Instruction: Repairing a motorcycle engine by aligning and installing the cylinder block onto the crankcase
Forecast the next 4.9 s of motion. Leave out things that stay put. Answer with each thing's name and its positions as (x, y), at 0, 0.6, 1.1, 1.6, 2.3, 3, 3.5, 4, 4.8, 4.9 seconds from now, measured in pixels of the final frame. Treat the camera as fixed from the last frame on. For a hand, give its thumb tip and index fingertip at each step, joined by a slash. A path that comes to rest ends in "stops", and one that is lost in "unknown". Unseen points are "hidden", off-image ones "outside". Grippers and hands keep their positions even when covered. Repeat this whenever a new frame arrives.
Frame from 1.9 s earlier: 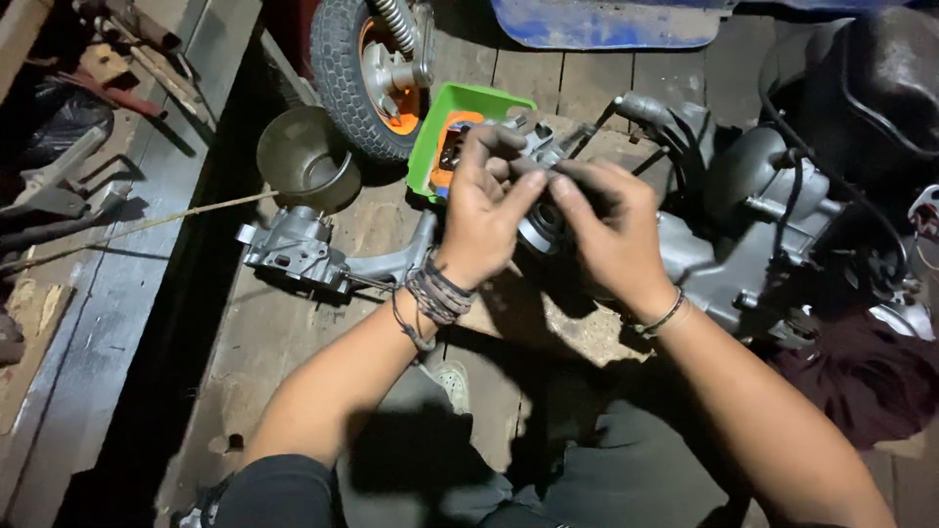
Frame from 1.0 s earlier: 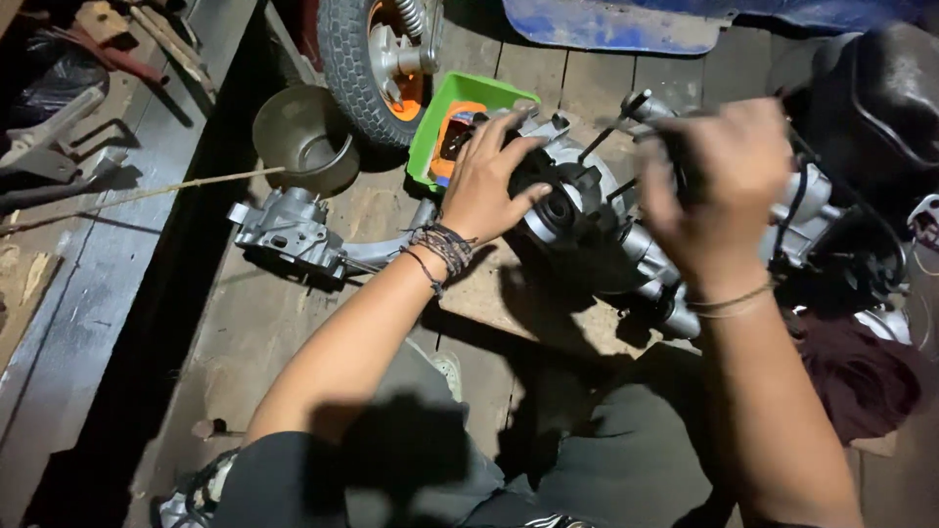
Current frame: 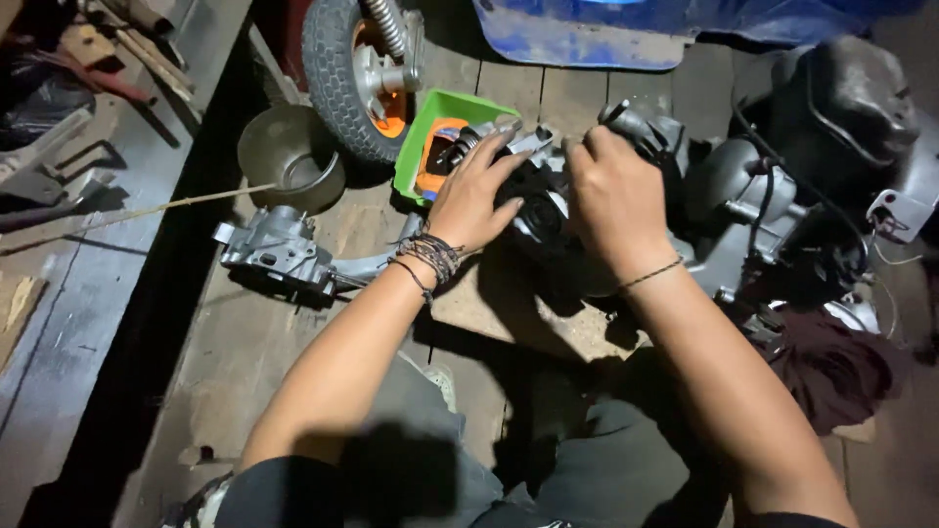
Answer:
left hand: (521, 204)/(531, 152) (515, 208)/(526, 151) (505, 226)/(525, 147) (512, 226)/(524, 147) stops
right hand: (579, 164)/(577, 159) (573, 178)/(563, 155) (579, 196)/(570, 184) (580, 180)/(572, 167) (575, 181)/(554, 151) (571, 193)/(550, 164) (594, 182)/(572, 152) (570, 185)/(562, 179) (585, 153)/(559, 138) (581, 175)/(562, 173)

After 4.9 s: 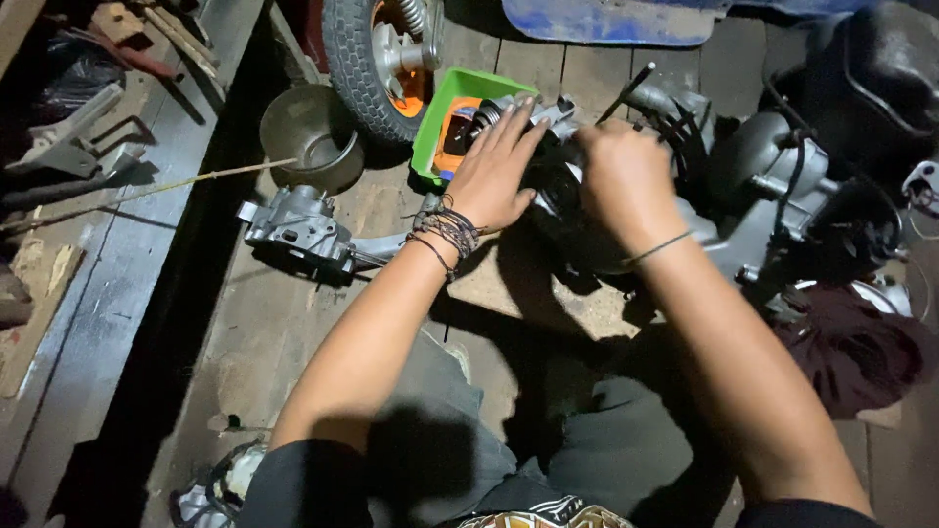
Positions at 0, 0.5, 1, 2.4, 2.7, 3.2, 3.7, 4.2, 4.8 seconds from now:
grey crankcase half with long studs: (572, 205) (580, 200) (564, 206) (596, 213) (624, 206) (654, 160) stops
small thin metal scraper blade: hidden hidden hidden hidden (691, 66) (599, 131) (522, 106) hidden hidden
left hand: (530, 197)/(546, 121) (534, 198)/(547, 119) (524, 194)/(546, 120) (529, 195)/(547, 119) (543, 167)/(543, 107) (583, 153)/(590, 141) (526, 115)/(523, 118) (554, 127)/(548, 121) (561, 125)/(553, 117)
right hand: (601, 149)/(582, 147) (622, 146)/(608, 140) (577, 165)/(566, 161) (597, 136)/(595, 129) (714, 97)/(704, 59) (600, 143)/(651, 66) (688, 100)/(718, 49) (685, 99)/(660, 84) (679, 98)/(657, 91)

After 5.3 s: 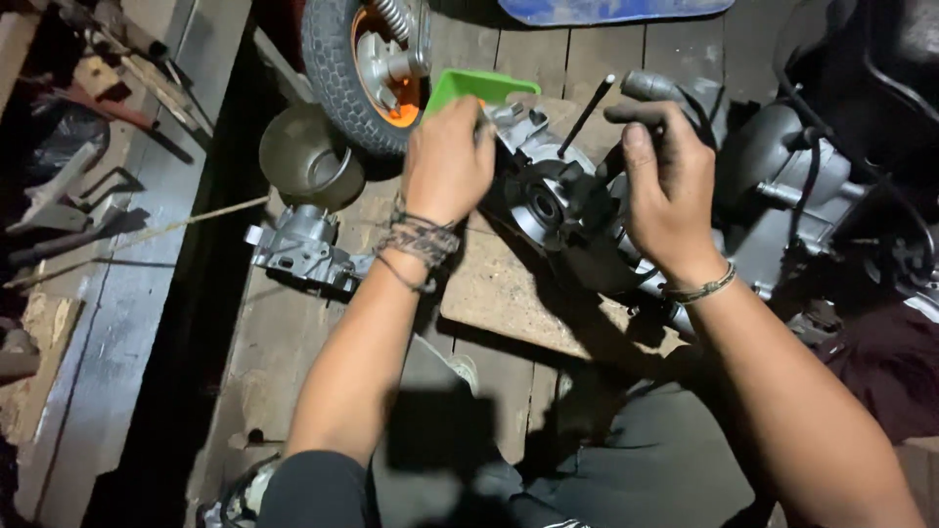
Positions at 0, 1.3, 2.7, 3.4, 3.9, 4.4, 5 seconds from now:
grey crankcase half with long studs: (575, 216) (575, 216) (575, 216) (577, 244) (585, 275) (593, 304) (593, 304)
small thin metal scraper blade: hidden hidden hidden hidden hidden (582, 217) (598, 250)
left hand: (491, 126)/(485, 132) (520, 154)/(512, 151) (486, 161)/(488, 152) (500, 196)/(508, 185) (532, 234)/(533, 212) (577, 230)/(578, 211) (596, 232)/(594, 221)
right hand: (633, 124)/(612, 119) (610, 132)/(615, 106) (617, 136)/(632, 105) (671, 169)/(673, 148) (677, 241)/(686, 216) (641, 303)/(644, 268) (593, 303)/(607, 272)

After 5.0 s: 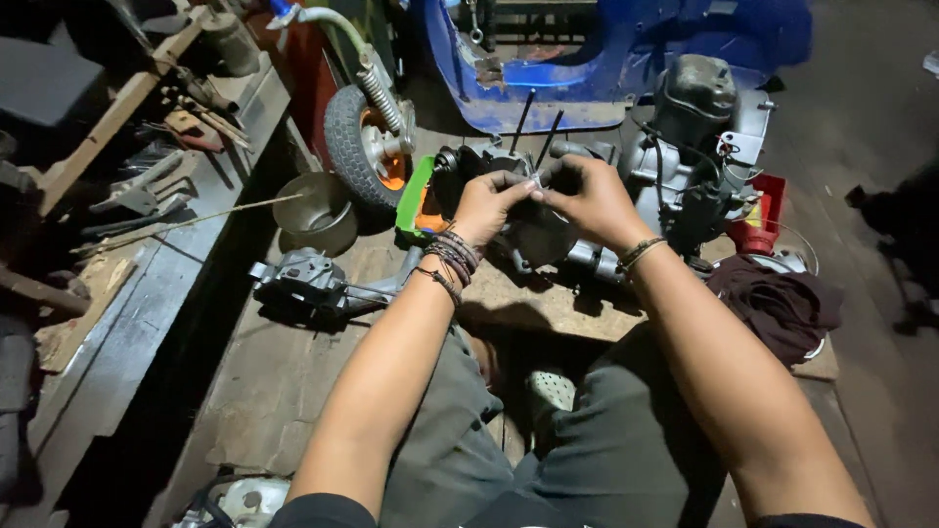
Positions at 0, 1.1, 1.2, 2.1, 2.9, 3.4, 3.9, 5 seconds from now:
grey crankcase half with long studs: (534, 223) (527, 197) (524, 198) (526, 201) (525, 200) (534, 184) stops
small thin metal scraper blade: (536, 182) (557, 195) (557, 196) (558, 200) (570, 174) (555, 178) (565, 183) (561, 176)
left hand: (535, 183)/(534, 181) (488, 197)/(486, 190) (486, 206)/(482, 196) (479, 222)/(475, 207) (473, 223)/(470, 211) (530, 179)/(503, 130) (531, 198)/(506, 134) (534, 197)/(509, 137)
right hand: (533, 195)/(540, 178) (562, 190)/(569, 175) (593, 154)/(605, 158) (560, 183)/(562, 178) (579, 164)/(585, 168) (560, 162)/(564, 162) (572, 165)/(577, 159) (567, 152)/(576, 157)

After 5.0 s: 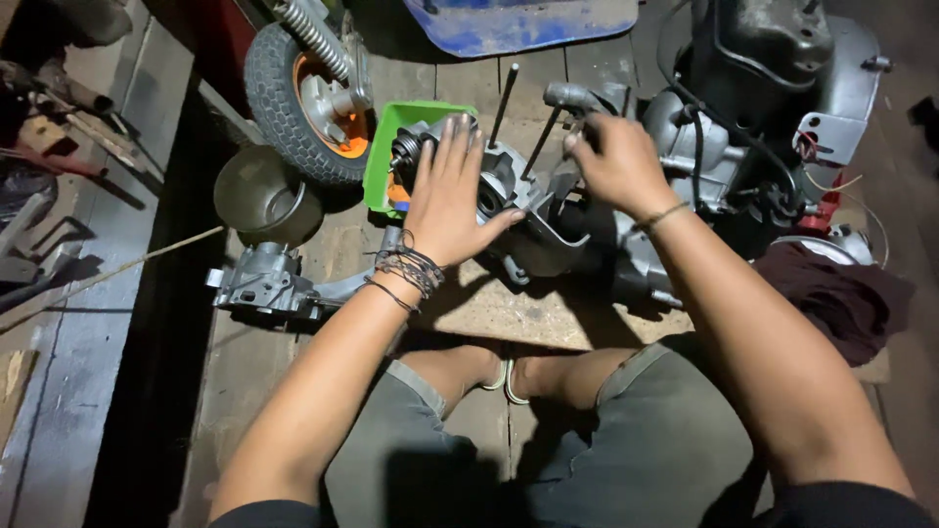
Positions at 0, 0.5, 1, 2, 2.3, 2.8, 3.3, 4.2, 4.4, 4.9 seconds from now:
grey crankcase half with long studs: (528, 207) (528, 207) (530, 207) (529, 208) (527, 207) (524, 209) (524, 209) (514, 216) (523, 221) (522, 241)
small thin metal scraper blade: (560, 172) (544, 180) (562, 151) (567, 165) (548, 185) (566, 132) (565, 151) hidden hidden (608, 153)
left hand: (524, 218)/(485, 133) (527, 218)/(487, 133) (524, 219)/(486, 134) (525, 217)/(485, 134) (527, 215)/(485, 134) (526, 209)/(484, 133) (526, 210)/(482, 134) (470, 223)/(435, 179) (473, 240)/(443, 217) (440, 264)/(401, 211)
right hand: (568, 139)/(580, 140) (548, 153)/(546, 145) (567, 143)/(570, 135) (575, 154)/(585, 151) (565, 157)/(575, 153) (571, 120)/(591, 131) (572, 141)/(576, 116) (628, 168)/(605, 151) (622, 174)/(600, 162) (573, 203)/(574, 172)

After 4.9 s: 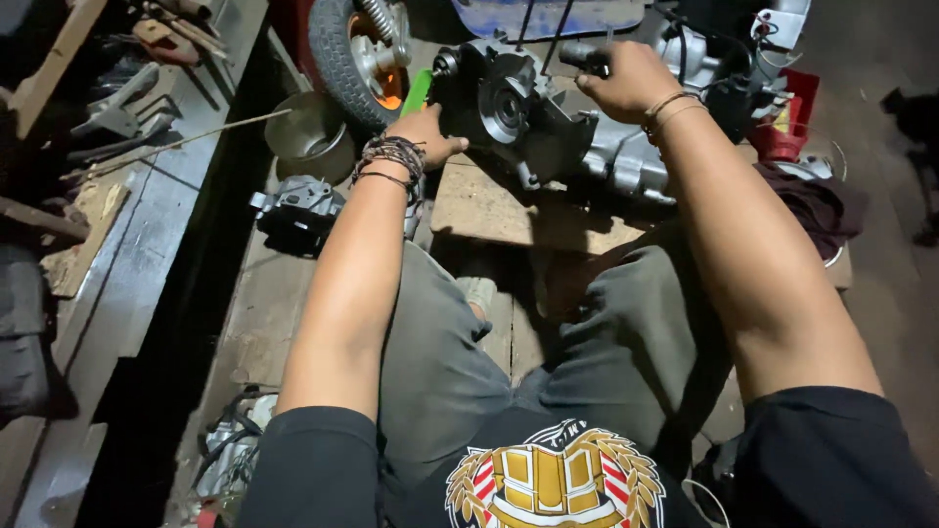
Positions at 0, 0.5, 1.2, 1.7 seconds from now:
grey crankcase half with long studs: (537, 123) (538, 124) (538, 94) (527, 85)
left hand: (468, 142)/(439, 104) (458, 149)/(441, 120) (457, 110)/(425, 115) (460, 126)/(450, 135)
right hand: (580, 78)/(582, 60) (567, 106)/(576, 84) (547, 41)/(545, 27) (537, 35)/(526, 32)

